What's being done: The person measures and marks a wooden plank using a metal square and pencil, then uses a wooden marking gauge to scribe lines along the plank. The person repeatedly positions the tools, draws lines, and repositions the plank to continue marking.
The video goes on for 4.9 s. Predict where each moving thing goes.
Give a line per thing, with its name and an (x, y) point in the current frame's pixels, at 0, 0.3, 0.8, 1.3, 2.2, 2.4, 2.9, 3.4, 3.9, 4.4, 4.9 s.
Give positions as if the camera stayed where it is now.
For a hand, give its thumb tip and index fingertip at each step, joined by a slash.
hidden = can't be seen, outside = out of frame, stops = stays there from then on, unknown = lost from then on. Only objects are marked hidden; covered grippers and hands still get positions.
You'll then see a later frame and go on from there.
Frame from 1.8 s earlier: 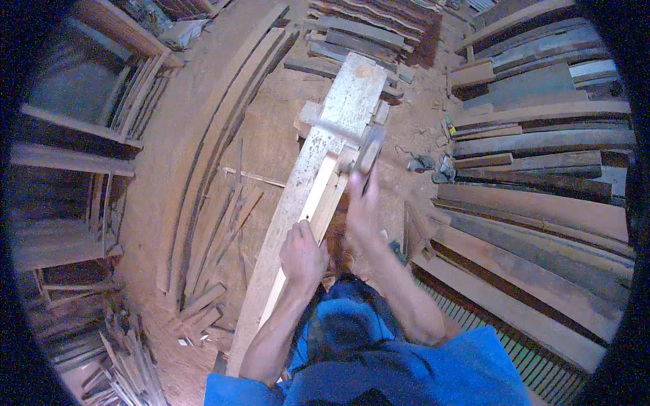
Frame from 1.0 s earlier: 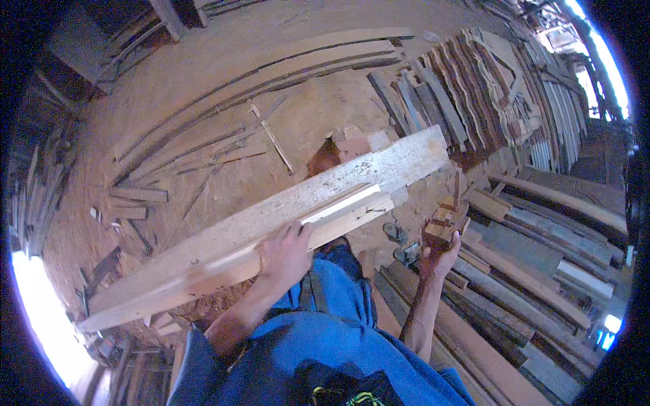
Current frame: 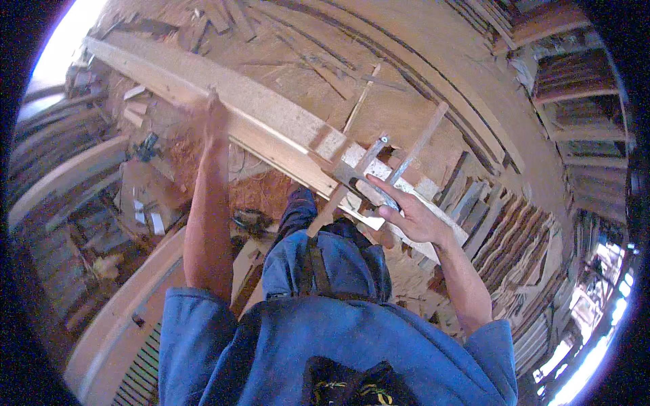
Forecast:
wooden marking gauge: (357, 183) (338, 171) (340, 173) (346, 175) (506, 207) (492, 198) (481, 223) (477, 257) (153, 172) (124, 180) (120, 161)
long pale wooden plank: (229, 120) (237, 125) (241, 126) (237, 120) (254, 118) (247, 115) (222, 107) (225, 106) (226, 114) stops
left hand: (222, 89)/(192, 96) (218, 87)/(186, 96) (218, 87)/(182, 98) (212, 91)/(176, 103) (222, 91)/(187, 99) (220, 87)/(181, 99) (213, 99)/(174, 92) (209, 105)/(176, 91) (156, 139)/(168, 118) (134, 175)/(143, 161) (141, 156)/(149, 143)
right hand: (380, 211)/(371, 178) (355, 195)/(345, 159) (366, 199)/(355, 165) (352, 190)/(344, 156) (516, 214)/(509, 202) (506, 209)/(501, 196) (492, 240)/(491, 224) (478, 282)/(480, 270) (171, 212)/(167, 173) (133, 195)/(106, 181) (129, 192)/(104, 170)

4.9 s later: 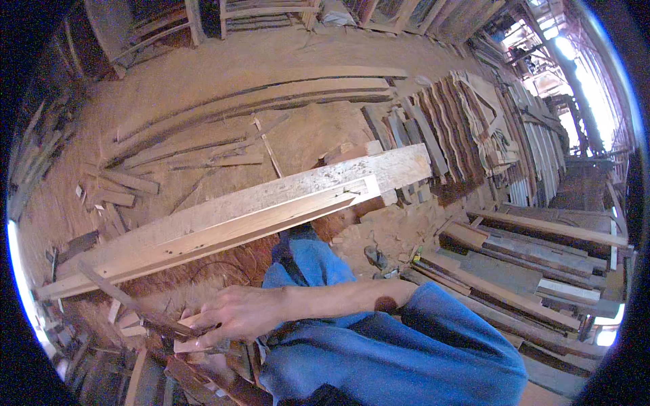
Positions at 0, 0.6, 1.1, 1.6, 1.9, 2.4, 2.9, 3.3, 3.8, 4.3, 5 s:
wooden marking gauge: (186, 338) (211, 319) (411, 123) (403, 177) (400, 176) (410, 121) (236, 270) (138, 345) (113, 373) (66, 362) hidden
left hand: (192, 326)/(184, 314) (189, 323)/(183, 316) (237, 325)/(233, 323) (246, 330)/(243, 327) (267, 340)/(263, 338) (255, 285)/(239, 276) (242, 301)/(222, 274) (164, 367)/(159, 348) (129, 382)/(122, 369) unknown
right hand: (227, 339)/(193, 342) (231, 327)/(207, 315) (415, 121)/(427, 113) (398, 155)/(405, 151) (394, 157)/(401, 152) (418, 102)/(423, 96) (235, 290)/(209, 242) (158, 377)/(132, 355) (115, 359)/(102, 340) unknown

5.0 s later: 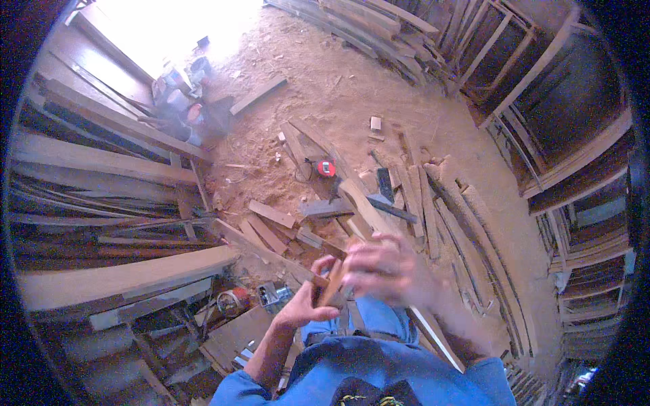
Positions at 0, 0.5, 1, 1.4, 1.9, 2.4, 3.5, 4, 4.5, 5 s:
wooden marking gauge: (331, 284) (272, 184) (351, 174) (354, 176) (345, 175) (398, 206) outside (520, 397) (516, 390) (514, 393)
metal try square with black handle: (378, 199) (382, 203) (391, 209) (429, 218) (514, 332) (448, 398) outside outside outside outside
left hand: (340, 317)/(330, 258) (273, 207)/(280, 193) (347, 192)/(341, 173) (353, 192)/(349, 173) (337, 187)/(337, 177) (370, 238)/(403, 210) outside (515, 405)/(515, 397) (509, 403)/(508, 390) outside/(506, 392)
right hand: (364, 292)/(350, 278) (384, 199)/(394, 192) (395, 203)/(398, 200) (447, 207)/(450, 207) (521, 358)/(523, 354) outside/(426, 404) outside outside outside outside

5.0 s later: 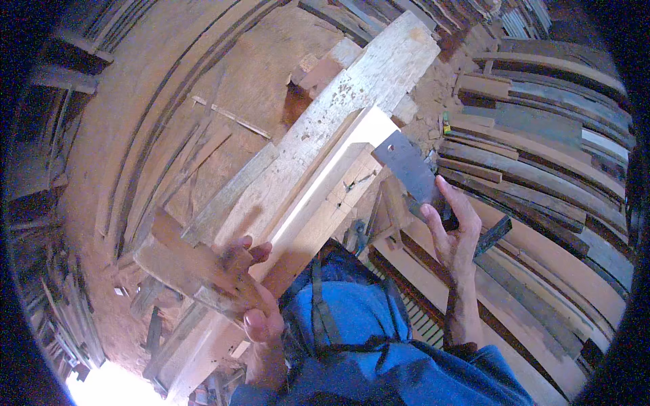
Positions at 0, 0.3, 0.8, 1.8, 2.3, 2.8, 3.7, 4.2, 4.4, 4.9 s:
left hand: (261, 302)/(226, 242) (272, 318)/(232, 248) (277, 326)/(227, 249) (273, 317)/(213, 251) (277, 341)/(224, 250) (277, 322)/(228, 249) (282, 335)/(224, 253) (285, 333)/(220, 250) (302, 355)/(218, 262) (275, 322)/(214, 251)

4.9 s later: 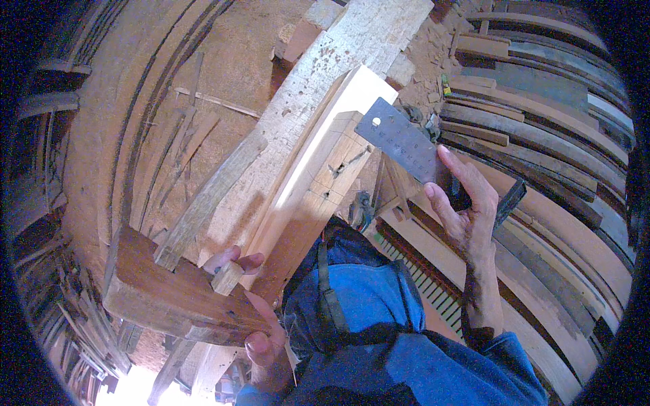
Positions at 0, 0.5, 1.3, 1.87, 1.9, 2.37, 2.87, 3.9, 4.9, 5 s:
wooden marking gauge: (177, 290) (178, 292) (173, 276) (266, 278) (267, 283) (264, 235) (180, 174) outside hidden outside
metal try square with black handle: (427, 164) (427, 165) (424, 224) (460, 267) (468, 258) (471, 262) (488, 223) (471, 276) (574, 286) (566, 285)
left hand: (263, 346)/(195, 262) (254, 358)/(189, 263) (227, 341)/(199, 249) (336, 388)/(217, 251) (340, 392)/(218, 254) (321, 331)/(207, 233) (199, 197)/(166, 190) outside/(428, 358) unknown
right hand: (428, 187)/(440, 148) (429, 188)/(441, 149) (427, 258)/(434, 208) (453, 286)/(492, 249) (457, 282)/(497, 245) (471, 277)/(503, 243) (478, 247)/(499, 218) (547, 231)/(543, 200) (519, 315)/(553, 273) (497, 275)/(540, 250)

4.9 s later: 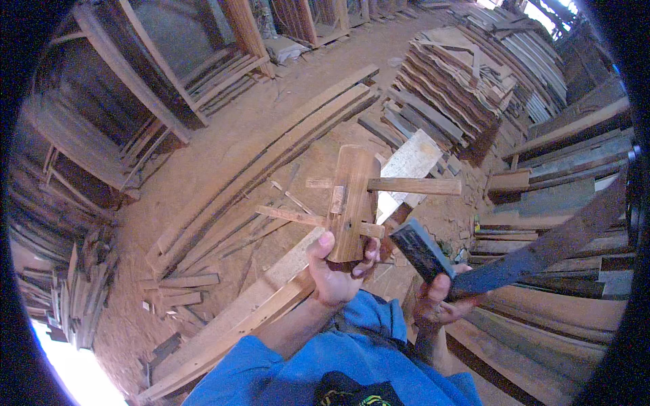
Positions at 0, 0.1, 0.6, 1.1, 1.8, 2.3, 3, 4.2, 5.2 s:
wooden marking gauge: (351, 203) (350, 203) (355, 208) (346, 202) (352, 228) (355, 232) (356, 235) (358, 234) (360, 216)
metal try square with black handle: (493, 274) (502, 289) (486, 273) (495, 277) (436, 268) (434, 269) (434, 271) (433, 268) (451, 269)
left hand: (317, 231)/(373, 228) (313, 231)/(367, 225) (326, 238)/(364, 219) (334, 242)/(327, 207) (333, 251)/(342, 232) (336, 255)/(346, 236) (338, 258)/(344, 237) (347, 256)/(344, 238) (324, 226)/(369, 233)
right hand: (438, 278)/(478, 276) (429, 269)/(472, 270) (444, 275)/(481, 260) (475, 298)/(495, 249) (442, 292)/(457, 258) (445, 291)/(461, 255) (444, 295)/(456, 262) (446, 290)/(454, 259) (439, 290)/(425, 270)

